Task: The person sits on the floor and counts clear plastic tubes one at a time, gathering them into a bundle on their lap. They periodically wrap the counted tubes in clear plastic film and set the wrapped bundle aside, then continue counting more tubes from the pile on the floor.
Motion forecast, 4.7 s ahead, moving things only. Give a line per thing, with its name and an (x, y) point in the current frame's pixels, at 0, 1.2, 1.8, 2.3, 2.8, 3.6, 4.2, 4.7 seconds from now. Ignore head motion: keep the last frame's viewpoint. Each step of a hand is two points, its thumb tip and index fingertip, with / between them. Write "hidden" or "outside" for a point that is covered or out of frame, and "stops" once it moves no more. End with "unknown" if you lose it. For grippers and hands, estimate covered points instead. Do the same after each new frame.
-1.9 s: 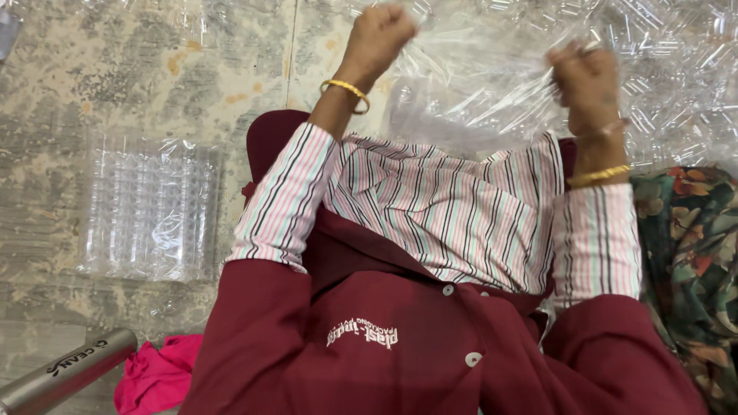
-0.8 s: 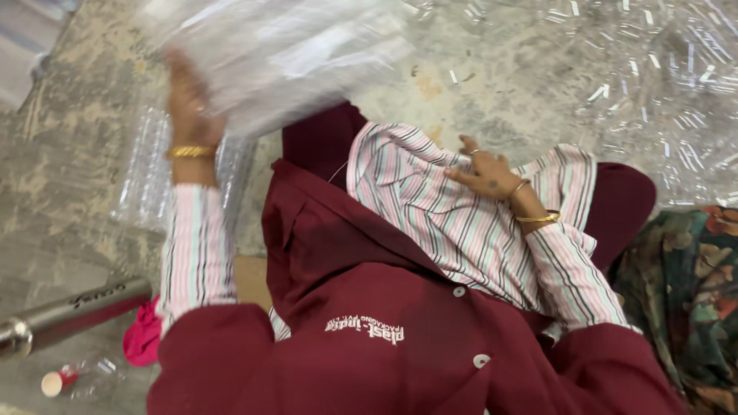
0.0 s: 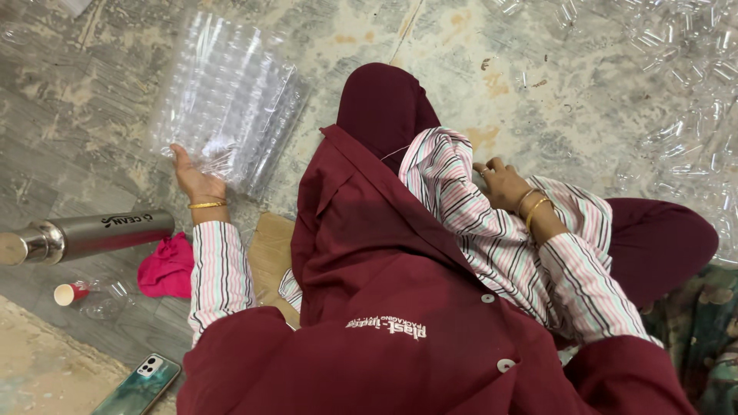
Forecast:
stack of clear plastic tubes: hidden (499, 137) (527, 131) (549, 140) (535, 141) (552, 141) (530, 133) (553, 129)
left hand: (168, 140)/(182, 131) (491, 149)/(512, 114) (536, 119)/(532, 92) (469, 122)/(485, 92) (466, 87)/(467, 85) unknown
right hand: (479, 189)/(476, 163) (499, 155)/(507, 135) (528, 160)/(542, 156) (566, 139)/(558, 119) (531, 138)/(536, 126) (552, 142)/(547, 133) (554, 130)/(535, 124) (559, 137)/(540, 127)

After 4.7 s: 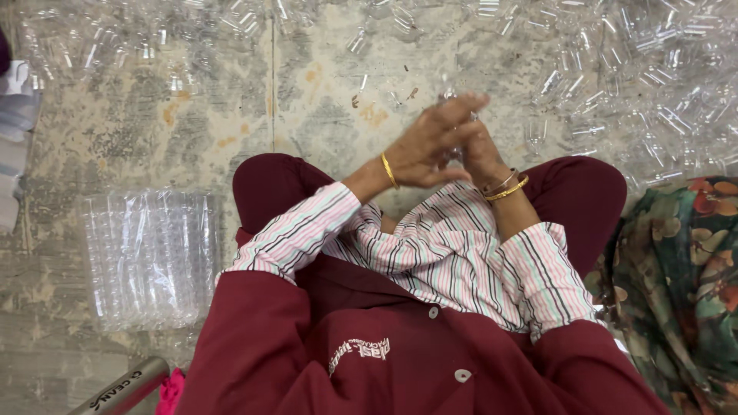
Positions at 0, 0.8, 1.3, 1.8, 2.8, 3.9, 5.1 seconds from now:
stack of clear plastic tubes: (452, 121) (488, 125) (480, 132) (471, 132) (469, 112) (487, 109) (481, 112)
left hand: (470, 173)/(478, 115) (459, 108)/(460, 71) unknown
right hand: (463, 125)/(447, 118) (518, 108)/(474, 100) (508, 118)/(465, 111) (498, 116)/(456, 112) (493, 90)/(459, 91) (521, 87)/(478, 80) (510, 89)/(466, 90)

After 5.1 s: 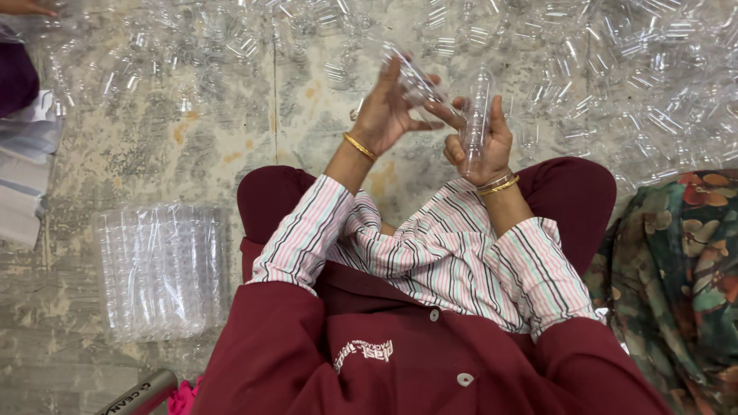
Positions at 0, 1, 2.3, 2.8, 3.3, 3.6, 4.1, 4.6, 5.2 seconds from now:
stack of clear plastic tubes: (476, 121) (451, 144) (409, 99) (326, 173) (279, 182) (390, 196) (237, 173) (390, 180) (416, 167)
clear plastic film bag: hidden hidden (600, 337) (502, 278) (520, 260) (499, 252) (468, 186) (452, 129) (441, 149)
left hand: (383, 57)/(411, 53) (379, 148)/(384, 123) (416, 154)/(408, 117) (437, 194)/(427, 159) (413, 179)/(395, 162) (433, 199)/(421, 173) (378, 162)/(350, 146) (352, 185)/(341, 160) (388, 211)/(382, 165)
right hand: (504, 98)/(460, 101) (458, 148)/(469, 124) (642, 276)/(646, 276) (428, 186)/(429, 177) (449, 171)/(450, 192) (439, 182)/(447, 185) (480, 164)/(476, 160) (514, 144)/(512, 86) (435, 191)/(381, 150)

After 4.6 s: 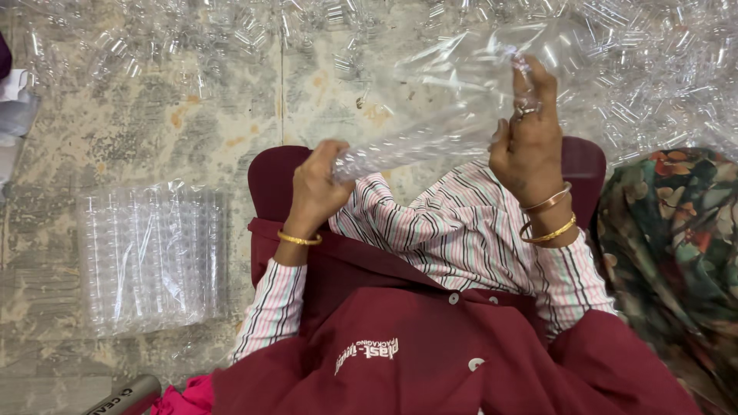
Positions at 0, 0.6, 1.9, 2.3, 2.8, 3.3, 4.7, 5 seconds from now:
stack of clear plastic tubes: (421, 141) (454, 119) (422, 188) stops
clear plastic film bag: (484, 86) (472, 107) (419, 207) (415, 213) stops
stack of clear plastic tubes: hidden hidden hidden hidden hidden (489, 94) (408, 127) (413, 123)
left hand: (354, 173)/(345, 148) (390, 198)/(385, 153) (326, 124)/(327, 100) (200, 60)/(159, 56) (313, 87)/(292, 58) (367, 89)/(356, 62) (380, 90)/(365, 78) (392, 103)/(372, 76)
right hand: (510, 127)/(515, 70) (438, 175)/(392, 131) (406, 197)/(393, 176) (569, 113)/(626, 92) (456, 116)/(461, 70) (462, 106)/(483, 69) (413, 140)/(414, 102) (413, 135)/(418, 100)

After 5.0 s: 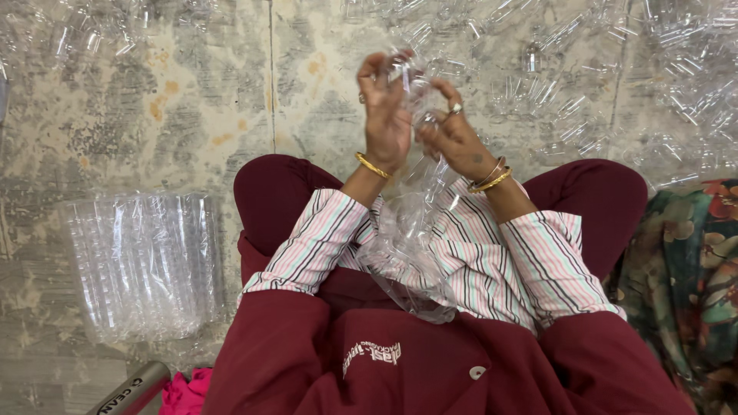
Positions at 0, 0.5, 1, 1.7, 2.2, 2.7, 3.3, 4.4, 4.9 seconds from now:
stack of clear plastic tubes: (427, 113) (446, 103) (480, 89) (452, 101) (482, 87) (506, 84) (492, 80) (480, 80) (486, 77)
left hand: (403, 91)/(381, 54) (395, 79)/(369, 37) (428, 34)/(420, 9) (399, 22)/(370, 1) (446, 70)/(439, 36) (398, 18)/outside (398, 37)/(414, 22) (401, 18)/outside (413, 25)/outside
right hand: (426, 127)/(436, 79) (439, 123)/(437, 99) (500, 81)/(466, 74) (461, 87)/(443, 95) (513, 75)/(464, 71) (544, 65)/(497, 55) (518, 62)/(483, 55) (514, 60)/(470, 56) (520, 61)/(474, 56)

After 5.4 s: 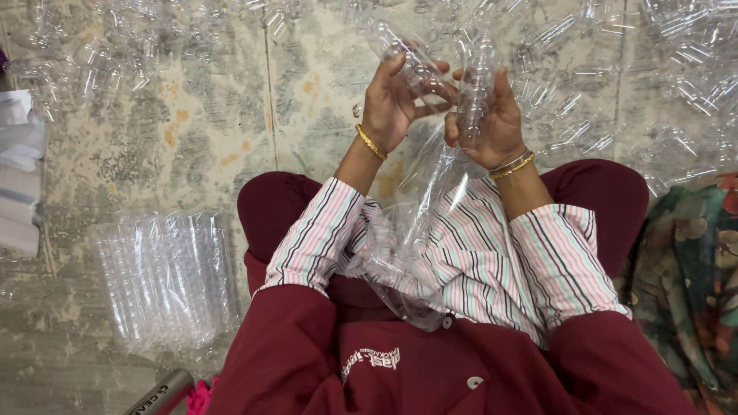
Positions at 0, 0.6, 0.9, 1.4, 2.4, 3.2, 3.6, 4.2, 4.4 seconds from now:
stack of clear plastic tubes: (427, 207) (427, 207) (427, 207) (427, 207) (388, 163) (424, 189) (414, 215) stops
clear plastic film bag: (415, 231) (415, 231) (415, 231) (415, 231) (381, 165) (407, 197) (404, 223) stops
stack of clear plastic tubes: (475, 90) (433, 114) (375, 96) (421, 98) (392, 161) (410, 188) (400, 211) stops
left hand: (395, 55)/(418, 43) (321, 51)/(346, 20) (309, 88)/(289, 35) (370, 184)/(366, 145) (355, 177)/(332, 170) (312, 187)/(310, 182) (492, 138)/(518, 105) (491, 79)/(517, 63) (406, 56)/(431, 26)
right hand: (506, 69)/(457, 78) (457, 101)/(428, 133) (426, 140)/(421, 140) (399, 190)/(397, 176) (358, 247)/(311, 228) (356, 270)/(330, 227) (614, 118)/(647, 91) (578, 103)/(608, 49) (526, 73)/(528, 36)

